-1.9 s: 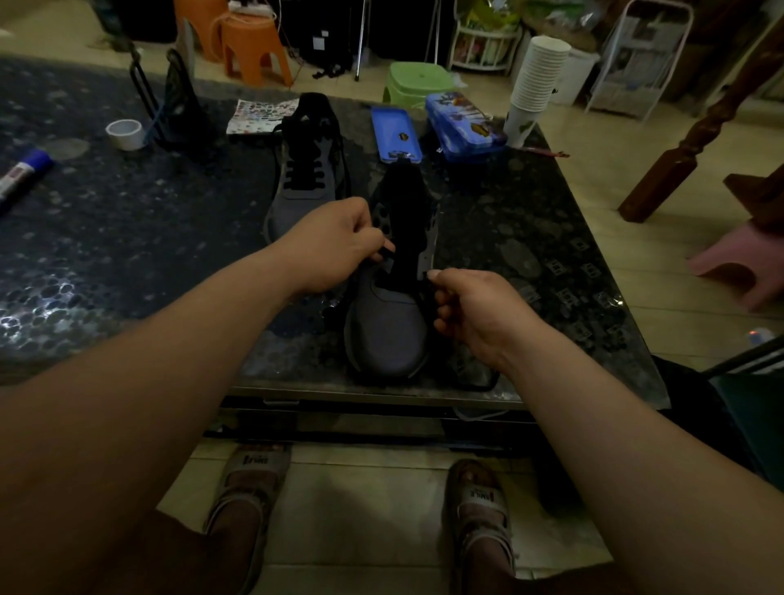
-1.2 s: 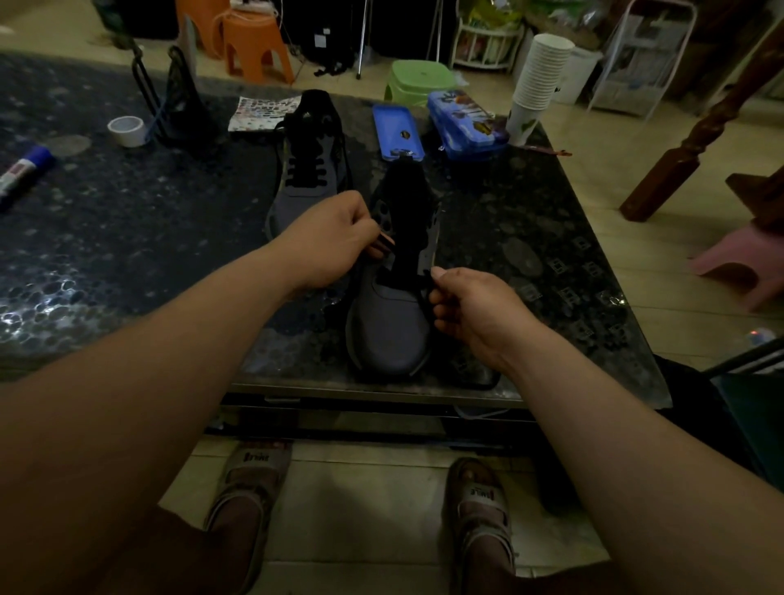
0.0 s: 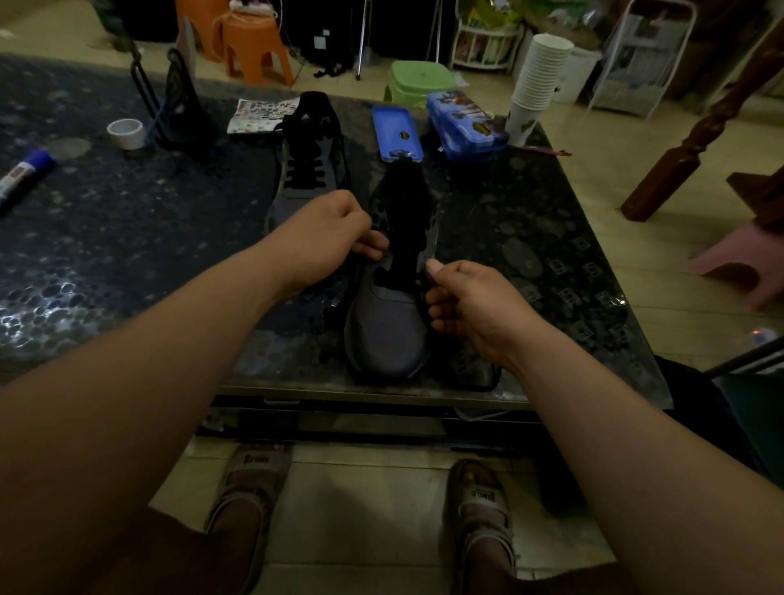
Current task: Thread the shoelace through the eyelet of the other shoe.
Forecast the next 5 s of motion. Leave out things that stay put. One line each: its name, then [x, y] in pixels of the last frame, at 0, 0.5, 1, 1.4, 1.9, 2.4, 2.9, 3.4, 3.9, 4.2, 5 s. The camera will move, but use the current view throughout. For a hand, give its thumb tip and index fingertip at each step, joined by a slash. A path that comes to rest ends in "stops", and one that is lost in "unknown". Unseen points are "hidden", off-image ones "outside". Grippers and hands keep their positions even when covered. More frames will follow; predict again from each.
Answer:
grey sneaker with yellow stripes: [394, 278] [395, 284] [398, 287] [396, 281] [382, 297] [382, 297] [382, 297] [382, 297] [382, 297] [382, 297] [383, 281]
black shoelace: [414, 278] [418, 275] [421, 280] [414, 277] [432, 324] [431, 265] [429, 337] [427, 350] [409, 302] [413, 297] [427, 313]
left hand: [366, 221]/[362, 229] [406, 265]/[410, 264] [415, 270]/[415, 279] [401, 248]/[405, 261] [387, 211]/[383, 213] [297, 146]/[312, 143] [348, 191]/[381, 218] [328, 189]/[334, 228] [347, 211]/[357, 217] [349, 200]/[346, 220] [358, 240]/[359, 255]
right hand: [426, 268]/[427, 282] [423, 269]/[419, 287] [431, 279]/[429, 285] [431, 276]/[426, 283] [382, 238]/[387, 244] [471, 164]/[475, 186] [352, 199]/[350, 224] [347, 193]/[319, 229] [359, 177]/[339, 176] [396, 185]/[373, 210] [400, 259]/[382, 251]

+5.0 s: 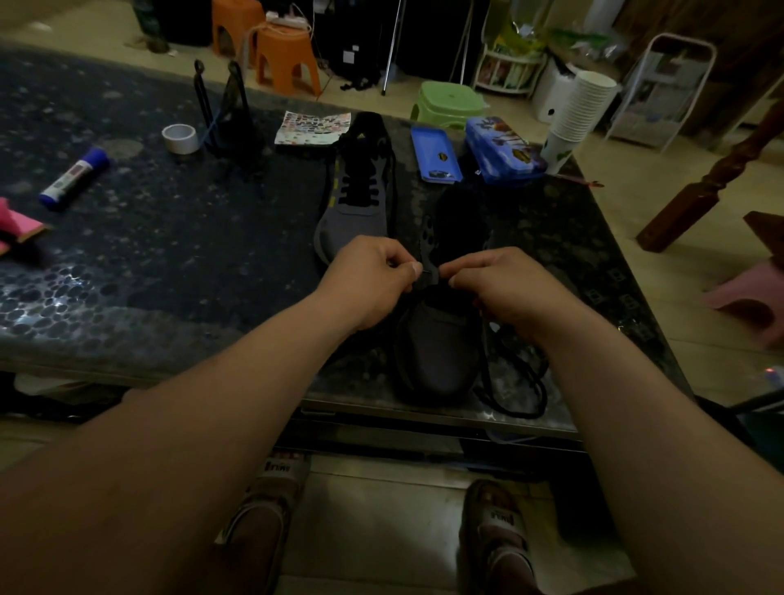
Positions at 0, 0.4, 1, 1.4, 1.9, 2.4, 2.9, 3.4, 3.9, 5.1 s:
black shoelace: [480, 337] [481, 338] [480, 339] [435, 283] [459, 275] [439, 283] [452, 278] [458, 277] [442, 282] [457, 290]
left hand: [416, 261]/[416, 275] [414, 258]/[415, 275] [421, 262]/[420, 279] [428, 267]/[418, 276] [441, 281]/[417, 277] [418, 270]/[409, 281] [391, 243]/[389, 257] [390, 261]/[406, 243] [398, 269]/[412, 245] [418, 276]/[414, 286]
right hand: [456, 282]/[437, 273] [457, 282]/[438, 274] [453, 277]/[438, 270] [435, 270]/[431, 276] [502, 243]/[498, 241] [445, 282]/[443, 277] [492, 262]/[492, 270] [510, 245]/[505, 247] [457, 267]/[456, 267] [470, 243]/[472, 268]

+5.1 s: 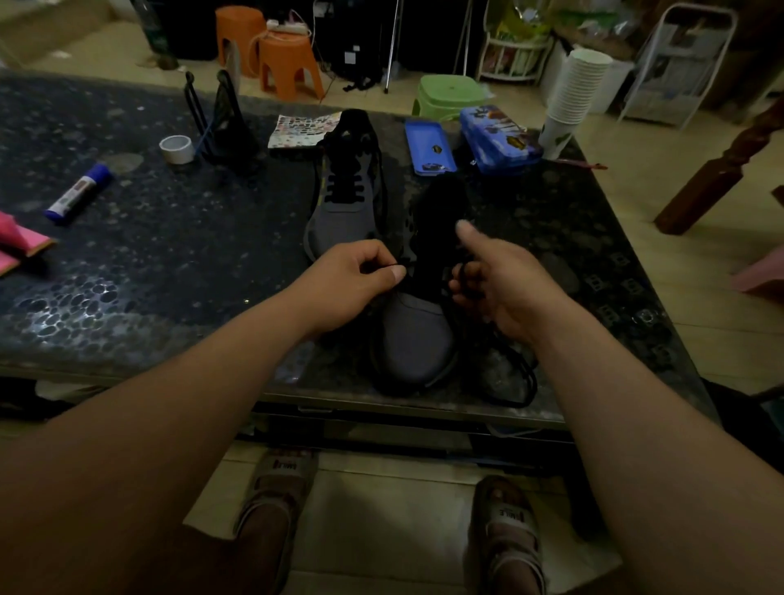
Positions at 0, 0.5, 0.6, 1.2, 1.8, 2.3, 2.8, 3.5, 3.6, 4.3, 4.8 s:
grey sneaker with yellow stripes: [424, 292] [421, 290] [423, 290] [425, 291] [422, 310] [420, 294] [428, 305] [425, 316] [428, 297] stops
black shoelace: [441, 282] [444, 278] [456, 270] [461, 265] [480, 256] [438, 271] [465, 293] [490, 259] [493, 266] [496, 261] [475, 333]
left hand: [400, 270]/[396, 279] [396, 269]/[391, 275] [404, 269]/[396, 270] [417, 282]/[392, 261] [458, 268]/[457, 219] [329, 218]/[342, 218] [432, 261]/[433, 244] [468, 249]/[455, 271] [419, 238]/[405, 252] [402, 278]/[385, 285] [408, 260]/[407, 255]
right hand: [452, 234]/[456, 258] [475, 248]/[463, 262] [486, 259]/[486, 274] [518, 243]/[514, 275] [495, 198]/[502, 229] [444, 313]/[468, 330] [486, 299]/[478, 299] [508, 263]/[505, 271] [539, 265]/[531, 274] [550, 261]/[526, 241] [523, 238]/[511, 257]

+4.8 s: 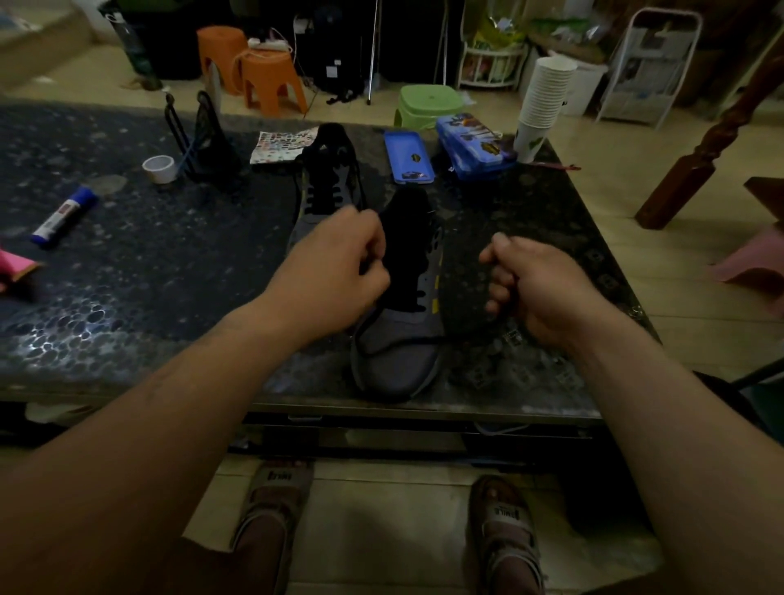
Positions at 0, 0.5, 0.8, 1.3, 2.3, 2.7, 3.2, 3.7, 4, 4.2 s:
grey sneaker with yellow stripes: [402, 298] [401, 319] [404, 322] [410, 316] [400, 305] [400, 311] stops
black shoelace: [453, 334] [437, 337] [436, 302] [438, 299] [424, 297] [424, 301] [421, 325] [422, 301] [426, 297] [434, 291]
left hand: [383, 267]/[382, 261] [432, 284]/[418, 282] [433, 277]/[413, 291] [431, 276]/[420, 292] [416, 277]/[418, 286] [420, 277]/[423, 287] [416, 272]/[423, 284] [417, 273]/[419, 280] [405, 255]/[405, 265] [401, 246]/[402, 259]
right hand: [493, 240]/[482, 259] [456, 282]/[452, 291] [450, 285]/[446, 289] [445, 281]/[446, 288] [441, 276]/[442, 290] [439, 274]/[439, 286] [433, 274]/[436, 278] [432, 284]/[436, 291] [432, 296]/[434, 294] [438, 288]/[455, 276]

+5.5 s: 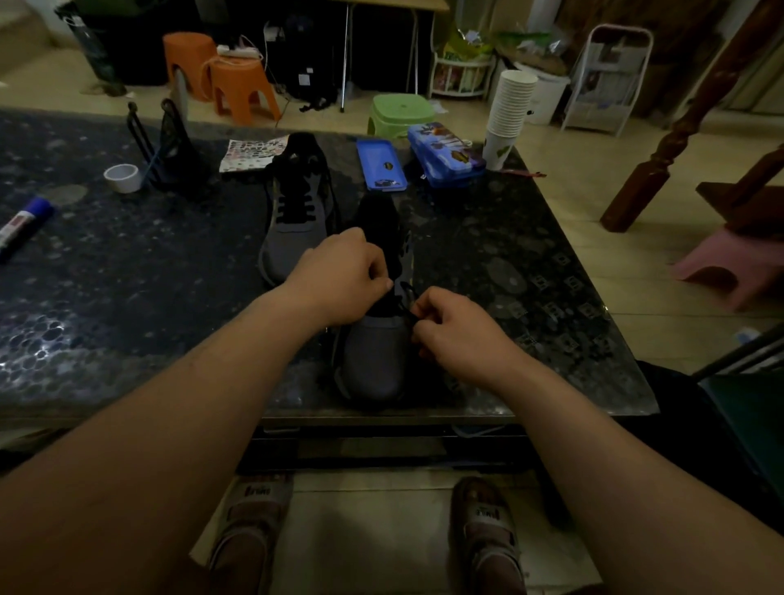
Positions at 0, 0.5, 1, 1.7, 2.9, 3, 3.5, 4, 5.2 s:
grey sneaker with yellow stripes: [376, 313] [356, 303] [361, 315] [358, 307] [356, 297] [356, 296] [356, 290] [355, 293] [356, 300]
black shoelace: [404, 309] [384, 300] [383, 302] [380, 293] [391, 280] [390, 281] [359, 274] [356, 277] [368, 285]
left hand: [393, 276]/[383, 279] [327, 223]/[336, 230] [357, 281]/[370, 260] [362, 288]/[347, 283] [362, 278]/[351, 269] [358, 275]/[349, 263] [288, 238]/[275, 233] [295, 240]/[287, 243] [357, 270]/[356, 254]
right hand: [416, 324]/[409, 319] [393, 325]/[403, 325] [345, 334]/[399, 327] [367, 337]/[396, 314] [375, 310]/[424, 272] [370, 319]/[423, 273] [374, 309]/[391, 265] [380, 280]/[384, 289] [386, 278]/[384, 282]

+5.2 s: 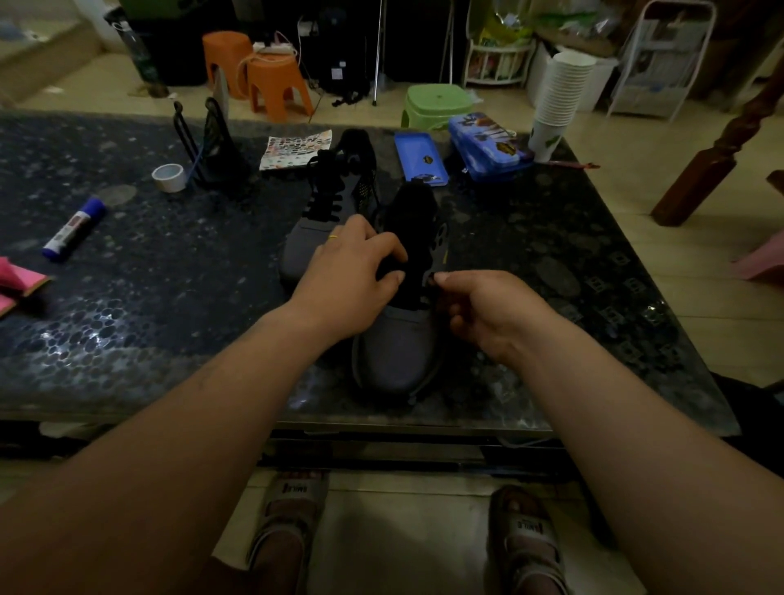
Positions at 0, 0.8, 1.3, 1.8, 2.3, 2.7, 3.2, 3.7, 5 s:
grey sneaker with yellow stripes: [403, 303] [401, 298] [399, 300] [397, 296] [402, 291] [426, 308] [434, 312] [434, 312] [428, 315]
black shoelace: [414, 287] [408, 282] [407, 281] [402, 281] [413, 274] [433, 281] [447, 274] [503, 275] [465, 283]
left hand: [403, 272]/[402, 254] [397, 245]/[392, 264] [386, 238]/[386, 255] [358, 226]/[365, 242] [375, 229]/[378, 248] [400, 241]/[397, 260] [403, 230]/[387, 248] [418, 242]/[398, 265] [442, 257]/[435, 248]
right hand: [433, 280]/[431, 284] [424, 292]/[426, 291] [426, 288]/[430, 289] [411, 287]/[431, 301] [414, 301]/[454, 288] [443, 301]/[476, 261] [470, 228]/[484, 260] [575, 223]/[569, 269] [473, 265]/[469, 281]

